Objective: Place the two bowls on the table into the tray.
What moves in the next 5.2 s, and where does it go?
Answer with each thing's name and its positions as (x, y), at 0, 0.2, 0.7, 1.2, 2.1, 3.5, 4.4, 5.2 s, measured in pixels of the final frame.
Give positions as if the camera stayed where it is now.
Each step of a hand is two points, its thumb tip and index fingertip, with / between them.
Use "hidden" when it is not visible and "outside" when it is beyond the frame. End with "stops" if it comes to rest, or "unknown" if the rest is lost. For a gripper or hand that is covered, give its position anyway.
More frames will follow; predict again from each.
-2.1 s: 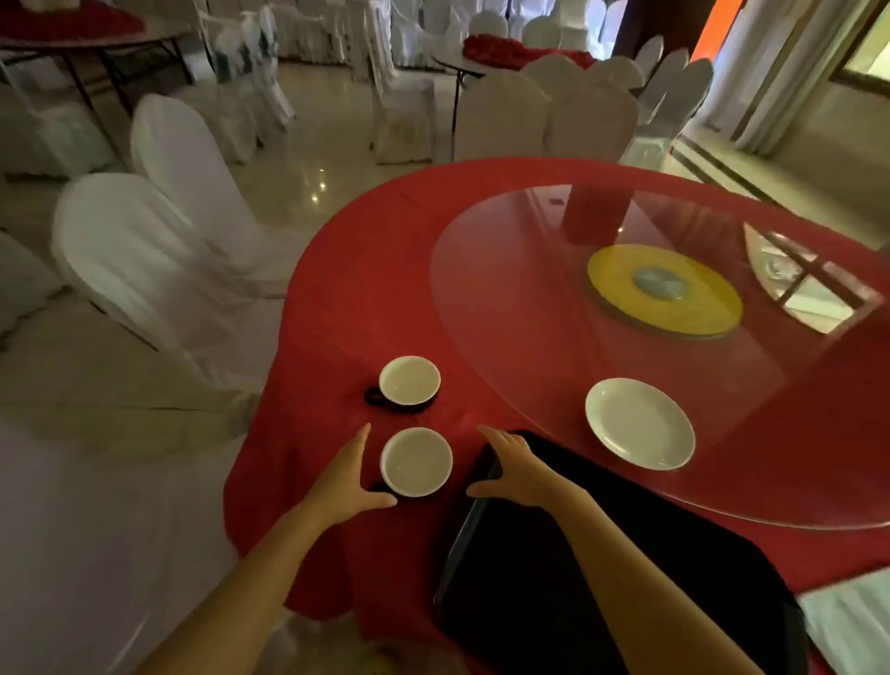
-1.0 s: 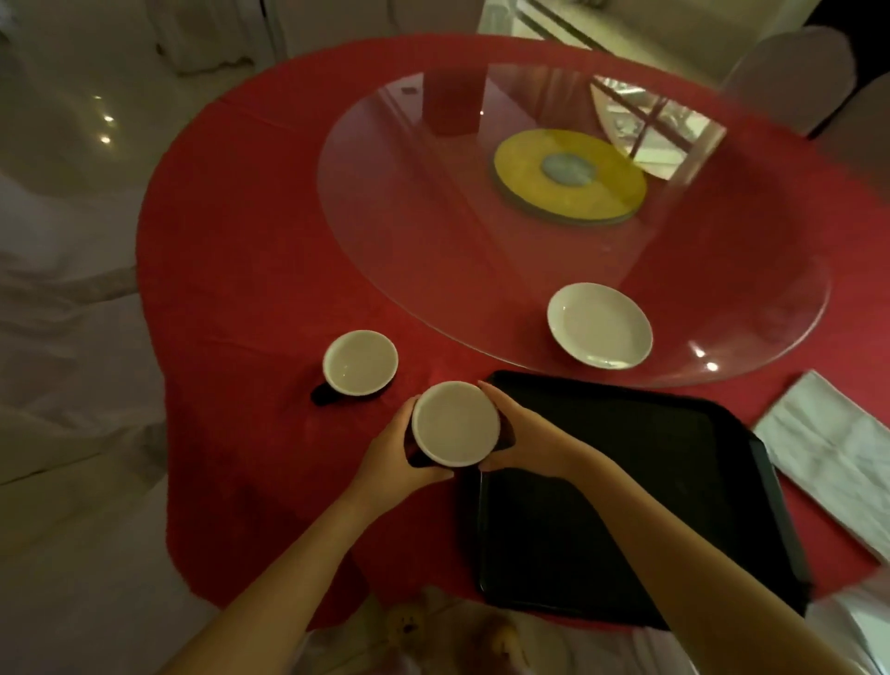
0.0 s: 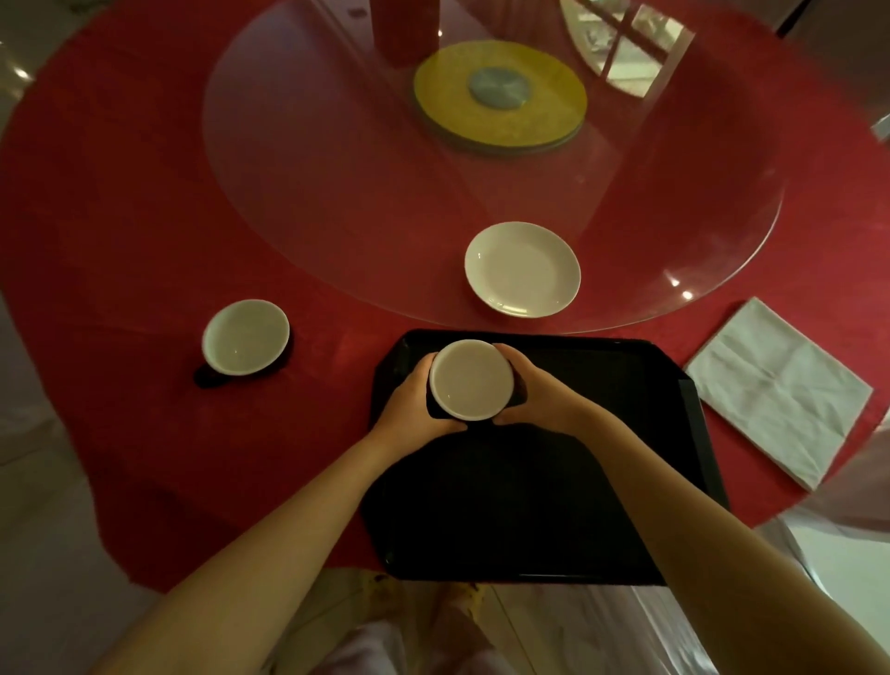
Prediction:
black bowl with white inside: (246, 340) (246, 340) (246, 340) (246, 340) (251, 339) (410, 378) (483, 483) (479, 486)
left hand: (472, 426)/(452, 353) (472, 427)/(452, 353) (441, 385)/(415, 322) (267, 358)/(259, 336) (246, 385)/(215, 316) (404, 435)/(384, 338) (479, 536)/(462, 435) (386, 459)/(405, 420)
right hand: (494, 424)/(484, 346) (493, 424)/(486, 343) (493, 404)/(492, 316) (353, 361)/(349, 288) (278, 379)/(267, 310) (437, 431)/(432, 336) (491, 530)/(500, 438) (536, 485)/(522, 424)

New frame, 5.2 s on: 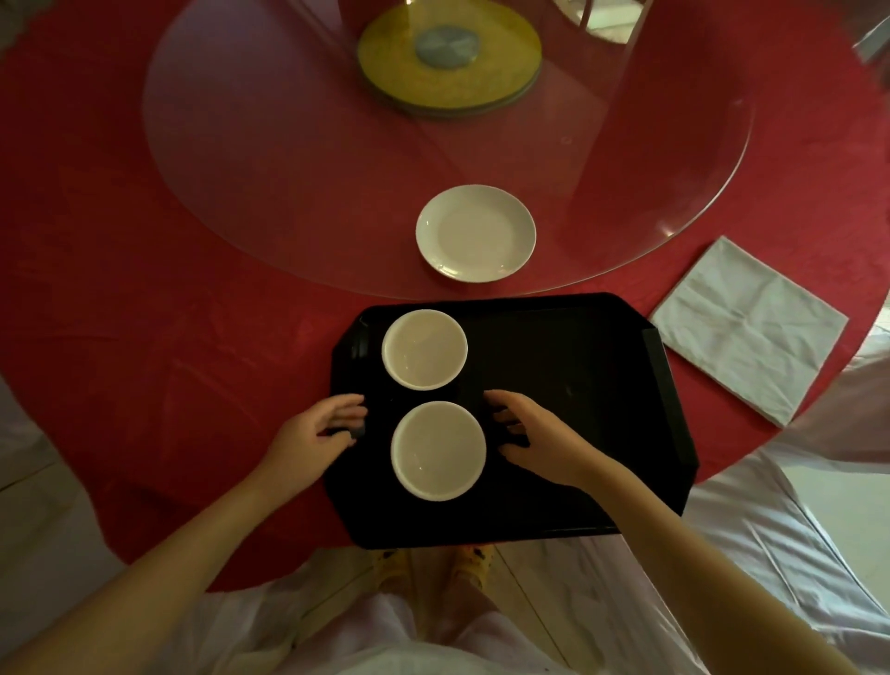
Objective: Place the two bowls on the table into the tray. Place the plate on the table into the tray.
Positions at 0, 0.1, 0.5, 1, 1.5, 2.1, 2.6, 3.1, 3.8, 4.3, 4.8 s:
small white plate: (476, 232) (476, 232) (476, 232) (476, 235) (475, 238) (487, 240) (522, 251) (558, 312) (559, 372) (555, 370) (550, 369)
left hand: (344, 436)/(360, 396) (351, 394)/(365, 362) (404, 270)/(398, 244) (442, 244)/(426, 196) (439, 248)/(422, 207) (449, 248)/(436, 201) (479, 258)/(471, 205) (510, 320)/(504, 266) (507, 381)/(502, 341) (509, 380)/(501, 344) (559, 317)/(555, 298)
right hand: (499, 448)/(482, 388) (501, 419)/(489, 368) (509, 292)/(520, 256) (504, 255)/(525, 208) (503, 260)/(520, 217) (519, 259)/(535, 214) (553, 278)/(575, 227) (594, 339)/(615, 281) (602, 397)/(614, 342) (604, 390)/(613, 345) (637, 367)/(649, 333)

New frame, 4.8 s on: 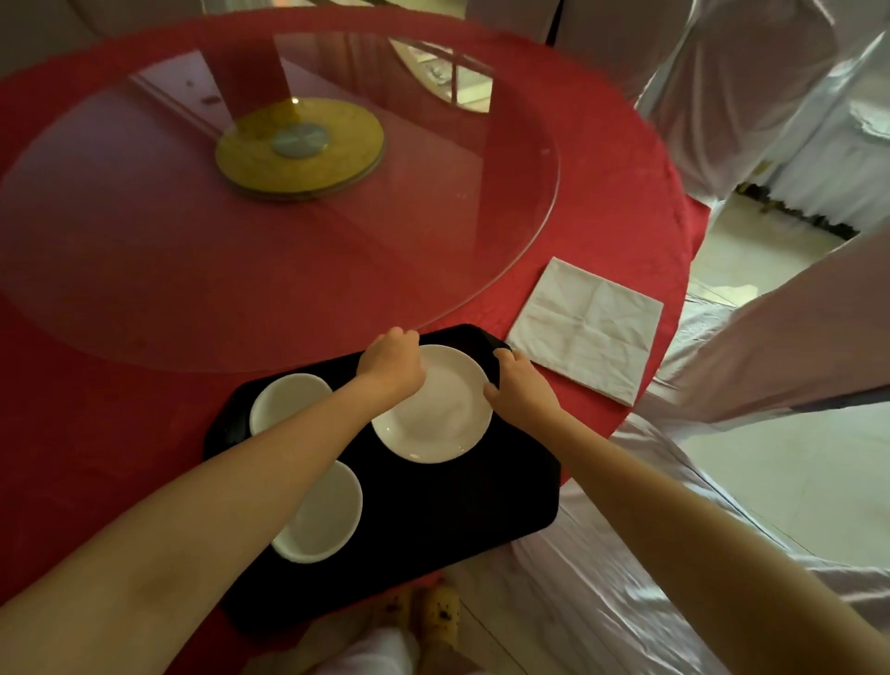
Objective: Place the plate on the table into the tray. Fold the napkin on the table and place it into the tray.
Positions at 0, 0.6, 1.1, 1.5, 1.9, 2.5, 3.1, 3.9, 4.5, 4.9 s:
white cloth napkin: (585, 328) (585, 328) (585, 328) (589, 316) (598, 313) (595, 307) (594, 307) (591, 310) (602, 311) (591, 307)
left hand: (412, 355)/(410, 338) (526, 356)/(540, 337) (575, 373)/(583, 352) (569, 370)/(579, 352) (561, 317)/(558, 318) (558, 280)/(560, 277) (556, 258)/(546, 263) (583, 290)/(583, 260) (586, 283)/(586, 251) (630, 328)/(618, 286)
right hand: (490, 383)/(498, 351) (577, 384)/(583, 361) (607, 387)/(605, 383) (605, 370)/(608, 369) (617, 358)/(619, 345) (660, 308)/(656, 333) (659, 294)/(659, 309) (593, 296)/(608, 271) (638, 309)/(659, 287) (648, 295)/(650, 291)

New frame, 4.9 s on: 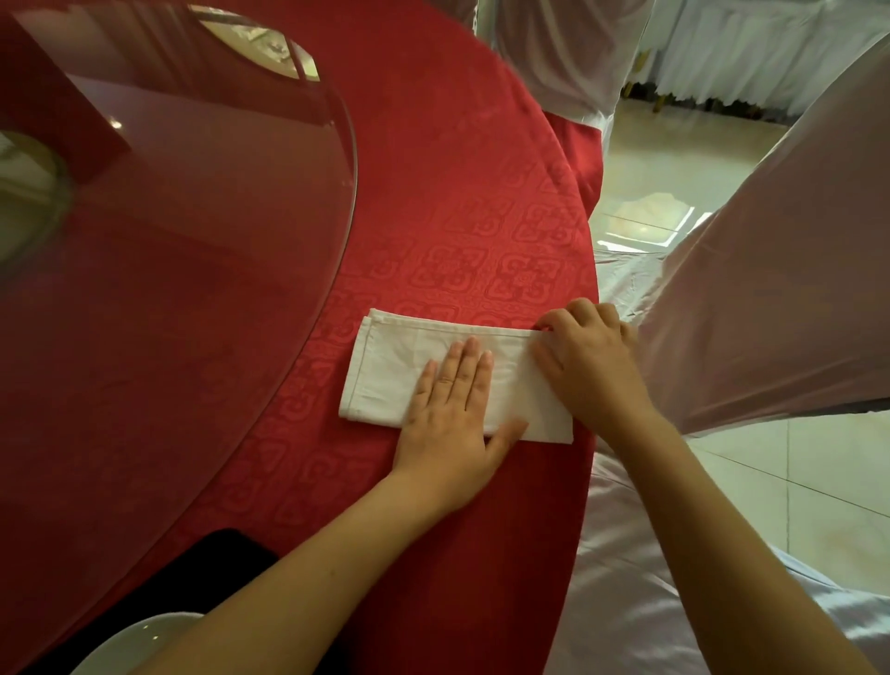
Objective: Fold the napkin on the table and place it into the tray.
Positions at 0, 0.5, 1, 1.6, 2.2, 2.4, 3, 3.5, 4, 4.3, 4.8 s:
white cloth napkin: (459, 379) (461, 384) (448, 392) (415, 409) (417, 417) (417, 416) (429, 422) (429, 422) (436, 422) (433, 431) (421, 442)
left hand: (523, 419)/(484, 342) (534, 446)/(494, 346) (462, 420)/(472, 443) (359, 385)/(343, 364) (362, 389)/(366, 395) (362, 390)/(368, 394) (361, 396)/(367, 395) (428, 415)/(394, 364) (387, 393)/(401, 372) (416, 375)/(402, 364) (386, 375)/(399, 391)
right hand: (539, 336)/(542, 322) (525, 337)/(540, 342) (564, 330)/(511, 360) (427, 345)/(419, 344) (451, 343)/(465, 369) (452, 343)/(465, 368) (429, 344)/(441, 350) (427, 345)/(441, 339) (544, 335)/(538, 324) (487, 441)/(488, 453) (446, 443)/(455, 449)

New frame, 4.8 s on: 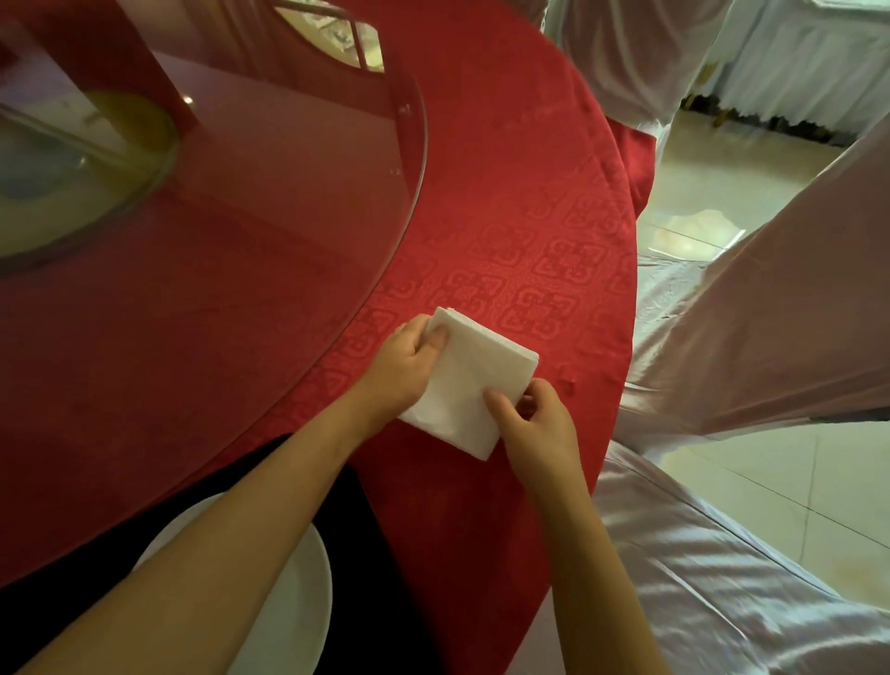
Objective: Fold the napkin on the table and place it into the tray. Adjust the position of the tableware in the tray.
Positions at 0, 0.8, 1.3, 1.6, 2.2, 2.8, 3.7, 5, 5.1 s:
small white plate: (236, 592) (236, 592) (236, 592) (236, 592) (236, 592) (231, 597) (204, 630) stops
white cloth napkin: (467, 383) (295, 615) outside outside outside outside outside outside outside
left hand: (445, 322)/(452, 339) (194, 573)/(178, 555) outside outside outside outside/(126, 668) outside outside outside
right hand: (490, 385)/(496, 392) (378, 550)/(362, 563) outside outside (333, 669)/(347, 626) (309, 628)/(320, 542) outside outside/(314, 648) outside/(312, 620)

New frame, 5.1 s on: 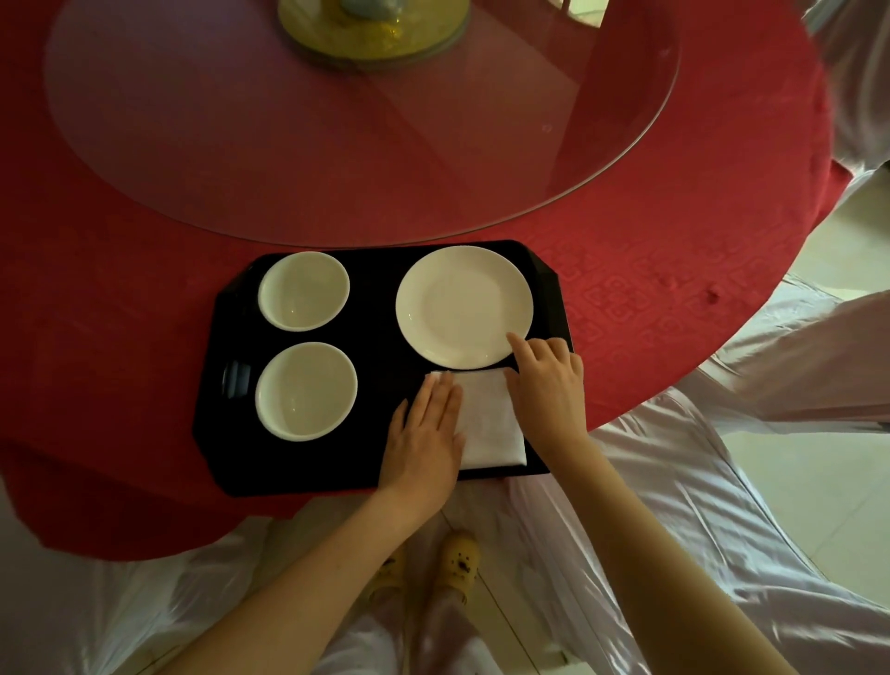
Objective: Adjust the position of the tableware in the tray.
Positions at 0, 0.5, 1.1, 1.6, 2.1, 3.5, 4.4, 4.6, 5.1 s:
left hand: (462, 426)/(453, 376) (461, 424)/(454, 376) (448, 439)/(431, 384) (442, 427)/(423, 377) (215, 382)/(214, 337) (261, 419)/(272, 357) (212, 374)/(219, 312) (242, 342)/(237, 278) (272, 326)/(269, 275)
right hand: (512, 368)/(514, 336) (503, 353)/(511, 347) (513, 431)/(519, 403) (511, 412)/(521, 378) (381, 421)/(382, 346) (307, 451)/(346, 373) (382, 408)/(394, 339) (358, 347)/(382, 292) (331, 333)/(346, 273)

